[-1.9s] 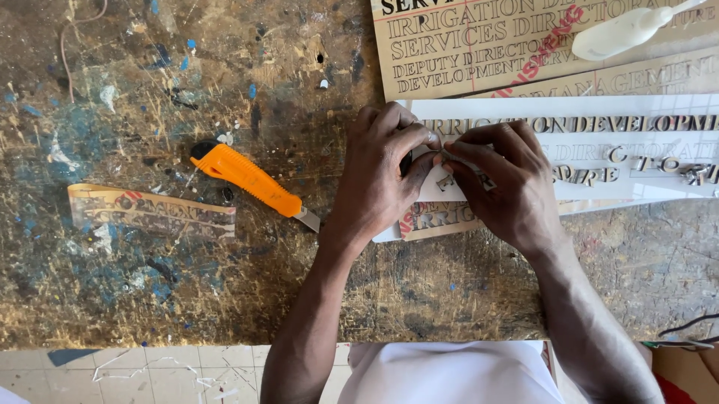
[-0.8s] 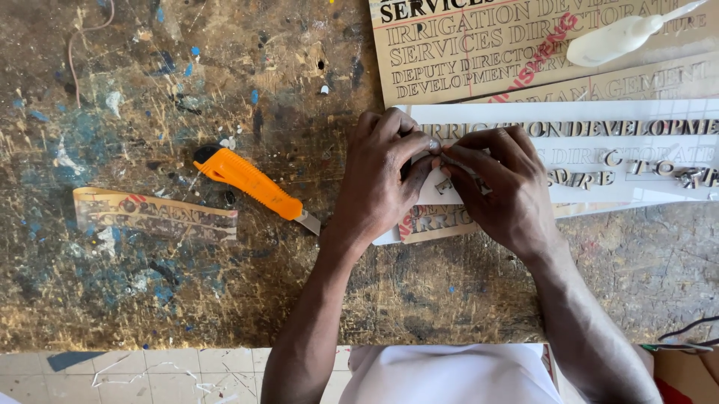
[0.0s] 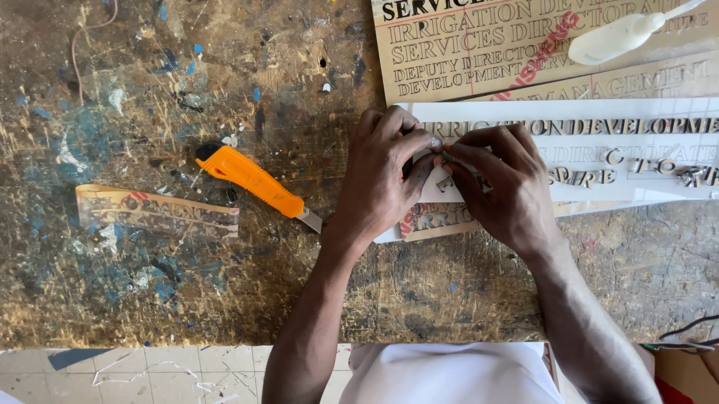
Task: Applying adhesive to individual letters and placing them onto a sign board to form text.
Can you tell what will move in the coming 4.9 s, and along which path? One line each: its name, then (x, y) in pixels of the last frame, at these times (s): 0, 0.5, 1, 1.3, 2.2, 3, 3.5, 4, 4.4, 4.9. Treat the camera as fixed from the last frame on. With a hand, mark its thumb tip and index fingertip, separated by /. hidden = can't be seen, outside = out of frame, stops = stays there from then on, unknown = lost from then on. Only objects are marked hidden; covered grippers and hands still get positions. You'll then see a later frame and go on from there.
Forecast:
right hand: (449, 161)/(445, 151) (447, 161)/(446, 153) (467, 160)/(459, 155) (468, 166)/(454, 166) (465, 174)/(454, 174) (463, 175)/(454, 175) (461, 177)/(449, 176) (465, 173)/(452, 176) (472, 178)/(454, 180) (471, 173)/(455, 169)

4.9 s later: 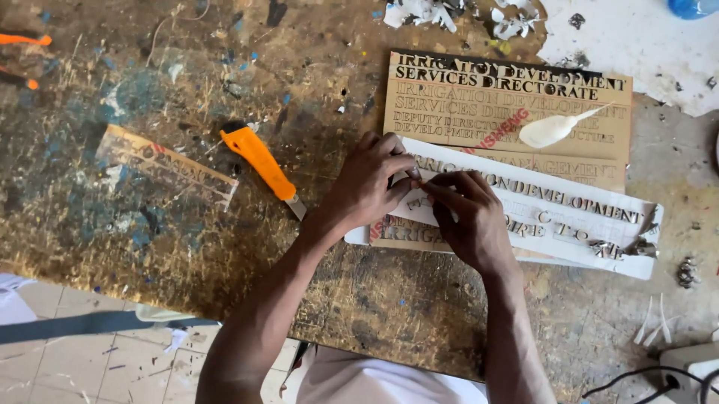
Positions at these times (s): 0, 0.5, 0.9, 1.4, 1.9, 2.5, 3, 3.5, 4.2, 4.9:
left hand: (408, 182)/(408, 180) (408, 178)/(408, 179) (414, 175)/(412, 172) (414, 176)/(411, 173) (417, 176)/(412, 172) (417, 180)/(408, 174) (420, 176)/(409, 174) (419, 174)/(413, 177) (424, 176)/(415, 172) (417, 175)/(415, 173)
right hand: (435, 196)/(423, 190) (435, 198)/(422, 195) (436, 197)/(422, 197) (437, 197)/(421, 195) (437, 198)/(421, 196) (434, 201)/(420, 196) (441, 203)/(430, 189) (442, 207)/(428, 197) (436, 208)/(422, 194) (436, 212)/(424, 199)

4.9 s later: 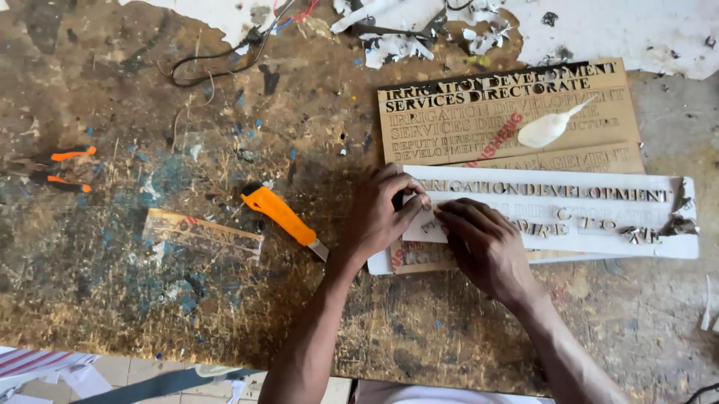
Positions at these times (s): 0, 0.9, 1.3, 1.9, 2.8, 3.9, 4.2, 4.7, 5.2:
white glue bottle with nozzle: (544, 129) (544, 129) (544, 129) (544, 128) (552, 171) (525, 186) (524, 187) stops
small cut-out letter E: (428, 226) (428, 226) (428, 226) (433, 217) (430, 200) (431, 196) (425, 191) stops
left hand: (423, 198)/(421, 196) (413, 232)/(426, 217) (417, 236)/(428, 221) (432, 226)/(433, 210) (429, 202)/(431, 191) (429, 200)/(433, 191) (426, 198)/(426, 181) (430, 195)/(430, 184) (431, 196)/(432, 185)
right hand: (449, 229)/(434, 219) (520, 191)/(505, 184) (578, 171)/(582, 150) (527, 134)/(539, 107) (537, 175)/(553, 152) (523, 185)/(522, 178) (520, 187)/(522, 182) (514, 191)/(520, 182) (510, 193)/(515, 183)

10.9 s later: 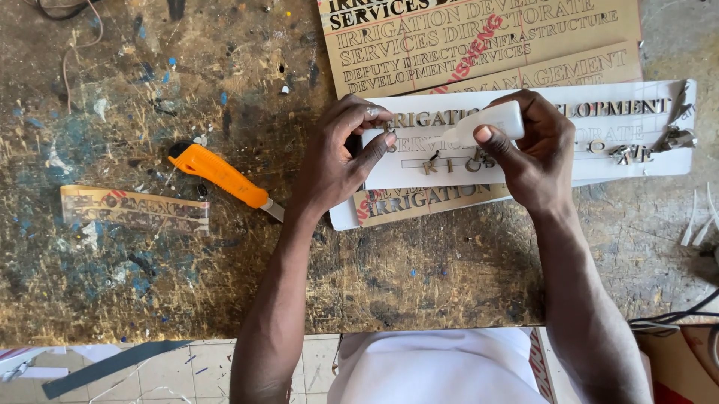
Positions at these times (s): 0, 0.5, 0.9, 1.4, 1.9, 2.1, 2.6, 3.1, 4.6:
white glue bottle with nozzle: (490, 125) (496, 123) (497, 122) (498, 123) (501, 118) (500, 117) (575, 89) (537, 90) (522, 21)
small cut-out letter E: (390, 128) (390, 127) (389, 128) (389, 128) (388, 126) (389, 126) (388, 122) (396, 130) (416, 151)
left hand: (395, 135)/(395, 120) (395, 136)/(394, 122) (395, 134)/(393, 120) (395, 136)/(393, 120) (394, 134)/(393, 118) (393, 134)/(393, 120) (391, 130)/(389, 109) (395, 135)/(396, 121) (413, 162)/(420, 134)
right hand: (473, 134)/(483, 115) (481, 125)/(491, 110) (482, 122)/(491, 110) (482, 121)/(491, 110) (488, 120)/(494, 109) (490, 121)/(496, 108) (574, 91)/(589, 77) (517, 108)/(551, 69) (426, 154)/(418, 143)

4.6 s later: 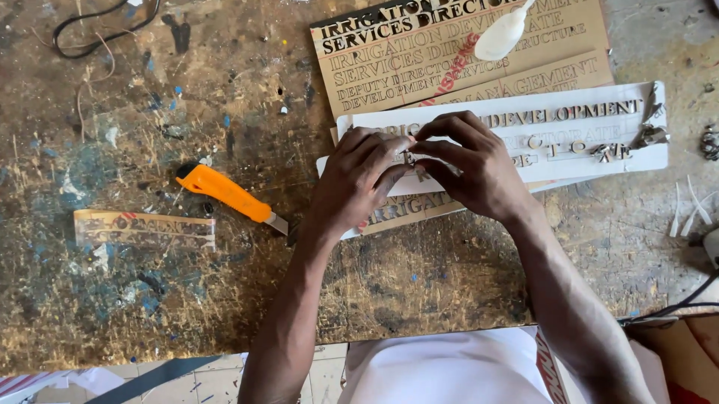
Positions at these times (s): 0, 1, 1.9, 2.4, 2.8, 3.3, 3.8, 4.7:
small cut-out letter E: (410, 158) (392, 152) stops
left hand: (408, 169)/(413, 142) (388, 149)/(386, 144) (394, 154)/(388, 144) stops
right hand: (419, 161)/(411, 151) (405, 157)/(401, 148) (406, 159)/(400, 149) (405, 157)/(402, 148) (407, 158)/(401, 147) (409, 149)/(402, 139) (422, 156)/(416, 155) (410, 159)/(404, 159)

